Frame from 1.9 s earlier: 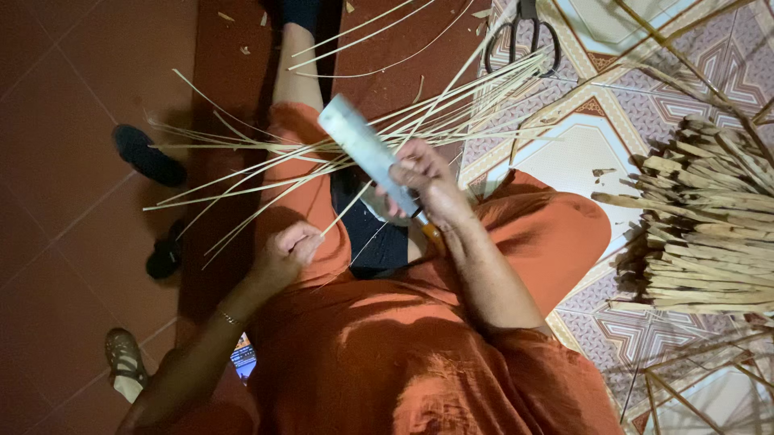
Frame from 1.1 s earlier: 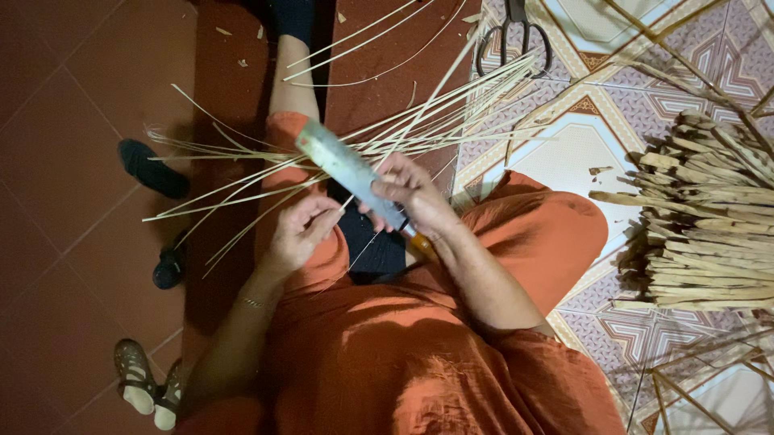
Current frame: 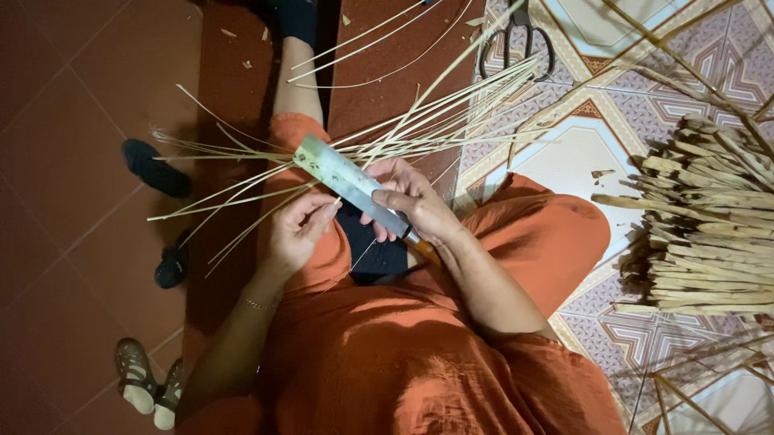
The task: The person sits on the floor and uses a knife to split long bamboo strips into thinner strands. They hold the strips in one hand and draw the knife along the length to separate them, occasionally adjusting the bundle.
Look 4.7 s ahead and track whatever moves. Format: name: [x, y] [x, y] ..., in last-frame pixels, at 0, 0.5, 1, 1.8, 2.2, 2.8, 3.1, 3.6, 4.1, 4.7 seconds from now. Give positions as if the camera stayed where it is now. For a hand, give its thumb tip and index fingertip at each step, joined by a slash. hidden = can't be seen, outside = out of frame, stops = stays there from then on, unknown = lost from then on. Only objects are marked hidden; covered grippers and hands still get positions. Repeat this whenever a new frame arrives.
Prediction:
cleaver knife with wooden handle: [360, 193] [360, 187] [399, 155] [410, 145] [373, 179] [406, 146] [478, 117] [360, 190] [355, 197] [364, 185]
thin bamboo strip: [409, 117] [432, 116] [420, 142] [383, 171] [347, 190] [466, 100] [470, 111] [458, 105] [457, 103] [462, 110]
left hand: [332, 210]/[339, 205] [338, 214]/[344, 210] [312, 235]/[314, 231] [294, 243]/[298, 238] [325, 214]/[330, 208] [355, 188]/[365, 182] [314, 229]/[323, 229] [347, 197]/[355, 191] [335, 214]/[345, 209] [324, 224]/[335, 222]
right hand: [374, 193]/[368, 173] [379, 186]/[377, 179] [416, 160]/[419, 151] [427, 154]/[428, 145] [394, 177]/[382, 150] [424, 155]/[421, 134] [483, 117]/[486, 97] [373, 189]/[365, 177] [373, 198]/[363, 187] [377, 188]/[374, 181]

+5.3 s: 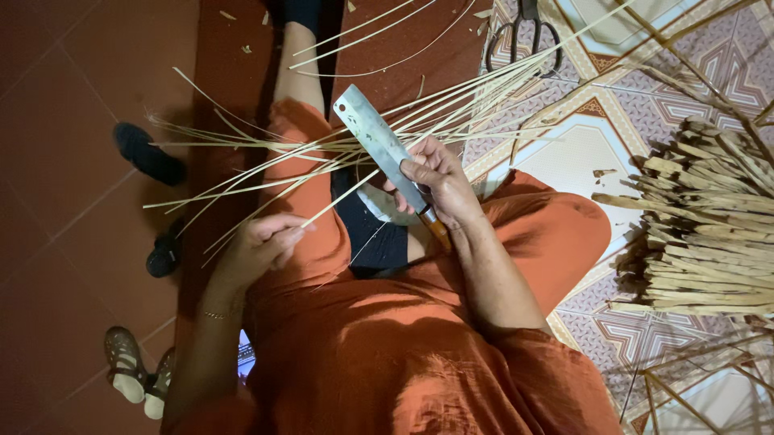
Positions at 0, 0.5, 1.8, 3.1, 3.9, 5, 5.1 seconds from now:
cleaver knife with wooden handle: [388, 158] [385, 160] [370, 185] [354, 191] [352, 192] [394, 152] [374, 168]
thin bamboo strip: [460, 114] [463, 110] [502, 103] [472, 102] [427, 111] [439, 127] [429, 129]
left hand: [297, 231]/[311, 231] [320, 221]/[314, 205] [325, 160]/[328, 164] [344, 200]/[354, 196] [341, 200]/[350, 194] [311, 219]/[315, 213] [335, 208]/[339, 200]
right hand: [402, 165]/[403, 157] [399, 166]/[403, 157] [389, 189]/[375, 181] [370, 191]/[368, 184] [369, 191]/[367, 182] [409, 159]/[411, 148] [391, 175]/[392, 164]

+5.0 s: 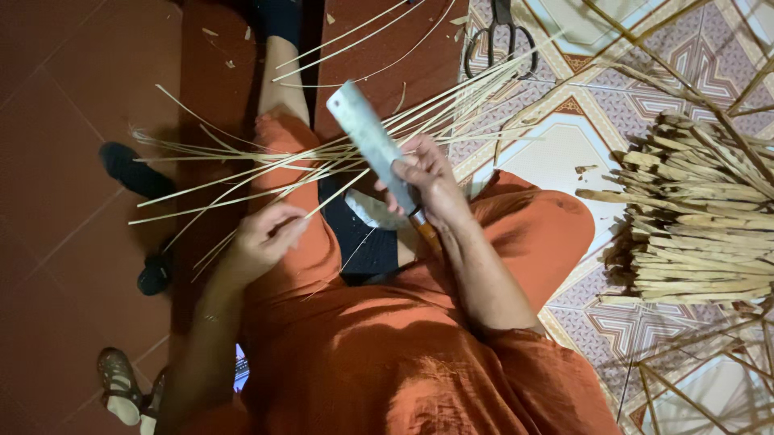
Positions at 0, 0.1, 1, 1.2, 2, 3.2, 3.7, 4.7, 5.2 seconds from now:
cleaver knife with wooden handle: [380, 157] [361, 174] [394, 151] [405, 144] [373, 167] [504, 134] [542, 124] [545, 112] [475, 123]
thin bamboo strip: [423, 130] [414, 133] [389, 160] [385, 166] [348, 189] [257, 168] [345, 5] [367, 21] [367, 21]
thin bamboo strip: hidden hidden hidden hidden hidden hidden hidden [343, 130] [359, 109]
left hand: [301, 226]/[305, 221] [324, 215]/[328, 207] [301, 231]/[304, 231] [293, 235]/[297, 235] [316, 215]/[321, 207] [220, 191]/[222, 182] outside [346, 122]/[344, 122] [339, 116]/[345, 118]
right hand: [395, 163]/[397, 152] [378, 179]/[379, 169] [411, 158]/[415, 148] [420, 154]/[424, 142] [391, 171]/[381, 154] [523, 114]/[512, 102] [564, 108]/[553, 96] [561, 102]/[555, 87] [486, 111]/[473, 95]

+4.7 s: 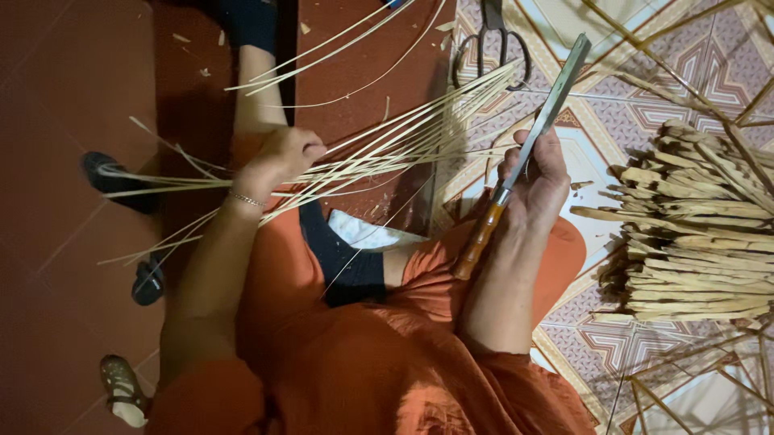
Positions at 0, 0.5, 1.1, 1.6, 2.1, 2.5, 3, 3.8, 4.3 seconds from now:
cleaver knife with wooden handle: [528, 147] [452, 161] [374, 183] [387, 178] [332, 216] [356, 195] [324, 224] [349, 199] [362, 188]
thin bamboo strip: [321, 155] [329, 146] [373, 152] [347, 177] [373, 164] [371, 164] [372, 173] [398, 162] [383, 171]
left hand: [322, 147]/[321, 145] [307, 154]/[315, 155] [307, 193]/[312, 188] [294, 214]/[294, 210] [317, 214]/[326, 205] [295, 226]/[298, 223] [312, 230]/[316, 225] [277, 258]/[280, 254] [250, 265]/[253, 262]
right hand: [545, 138]/[540, 120] [463, 151]/[450, 131] [387, 184]/[379, 155] [396, 176]/[383, 154] [344, 214]/[337, 200] [366, 193]/[360, 180] [337, 221]/[334, 212] [365, 202]/[366, 192] [377, 191]/[382, 185]

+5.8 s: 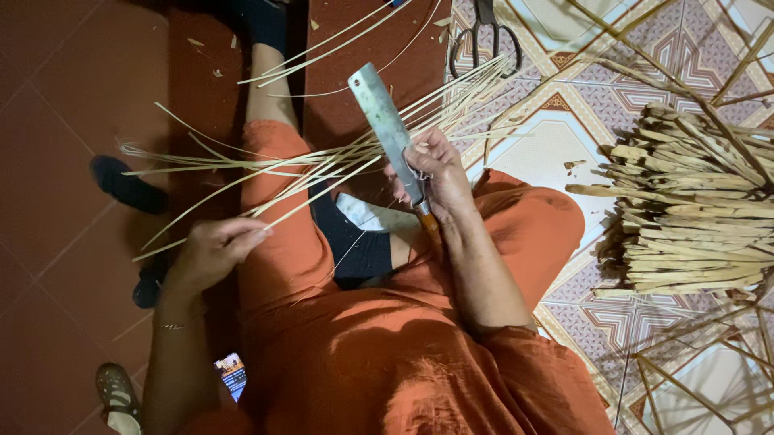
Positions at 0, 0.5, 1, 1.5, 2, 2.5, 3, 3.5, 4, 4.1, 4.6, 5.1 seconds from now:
cleaver knife with wooden handle: [393, 146] [364, 167] [363, 169] [384, 153] [413, 137] [392, 162] [440, 128] [352, 186] [367, 167] [373, 161] [394, 144] [355, 171]
thin bamboo strip: [333, 187] [323, 201] [322, 204] [288, 229] [249, 247] [296, 207] [410, 140] [394, 147] [374, 165] [377, 162] [359, 173] [338, 191]
left hand: [263, 232]/[267, 227] [335, 203]/[339, 191] [335, 200]/[338, 198] [303, 223]/[310, 222] [283, 233]/[286, 234] [321, 191]/[322, 181] [313, 203]/[321, 194] [343, 190]/[348, 190] [327, 205]/[335, 196] [320, 208]/[328, 200] [282, 225]/[288, 219] [340, 197]/[347, 188]
right hand: [407, 151]/[411, 144] [379, 172]/[382, 162] [380, 172]/[381, 163] [400, 158]/[404, 151] [430, 142]/[435, 133] [407, 163]/[401, 148] [449, 129]/[452, 123] [368, 185]/[366, 176] [386, 170]/[385, 162] [390, 167]/[391, 160] [409, 152]/[415, 146] [372, 174]/[372, 168]

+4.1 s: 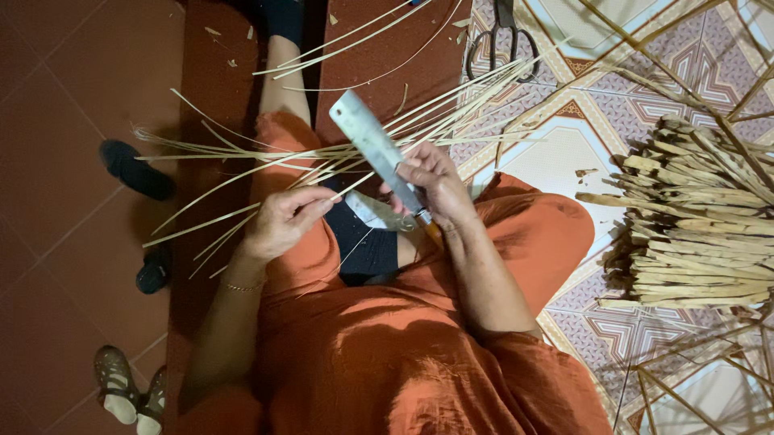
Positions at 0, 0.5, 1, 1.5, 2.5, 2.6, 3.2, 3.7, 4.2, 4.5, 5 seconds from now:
cleaver knife with wooden handle: [383, 162] [405, 146] [365, 171] [370, 170] [363, 180] [362, 183] [383, 160] [356, 191] [390, 158] [440, 133] [411, 151]
thin bamboo strip: [387, 163] [369, 174] [347, 190] [339, 200] [333, 203] [341, 196] [337, 202] [325, 201] [320, 215] [272, 232] [316, 175]
left hand: [328, 207]/[336, 199] [290, 222]/[296, 216] [349, 196]/[356, 187] [341, 203]/[345, 197] [351, 199]/[358, 194] [350, 197]/[357, 191] [328, 213]/[334, 207] [342, 199]/[350, 190] [333, 210]/[339, 203] [314, 204]/[319, 200] [310, 189]/[305, 172]
right hand: [401, 168]/[402, 161] [420, 154]/[426, 148] [382, 175]/[382, 169] [392, 170]/[394, 164] [380, 183]/[380, 175] [377, 185]/[377, 178] [404, 163]/[404, 157] [370, 190]/[363, 175] [403, 163]/[403, 156] [446, 134]/[442, 123] [421, 154]/[414, 134]

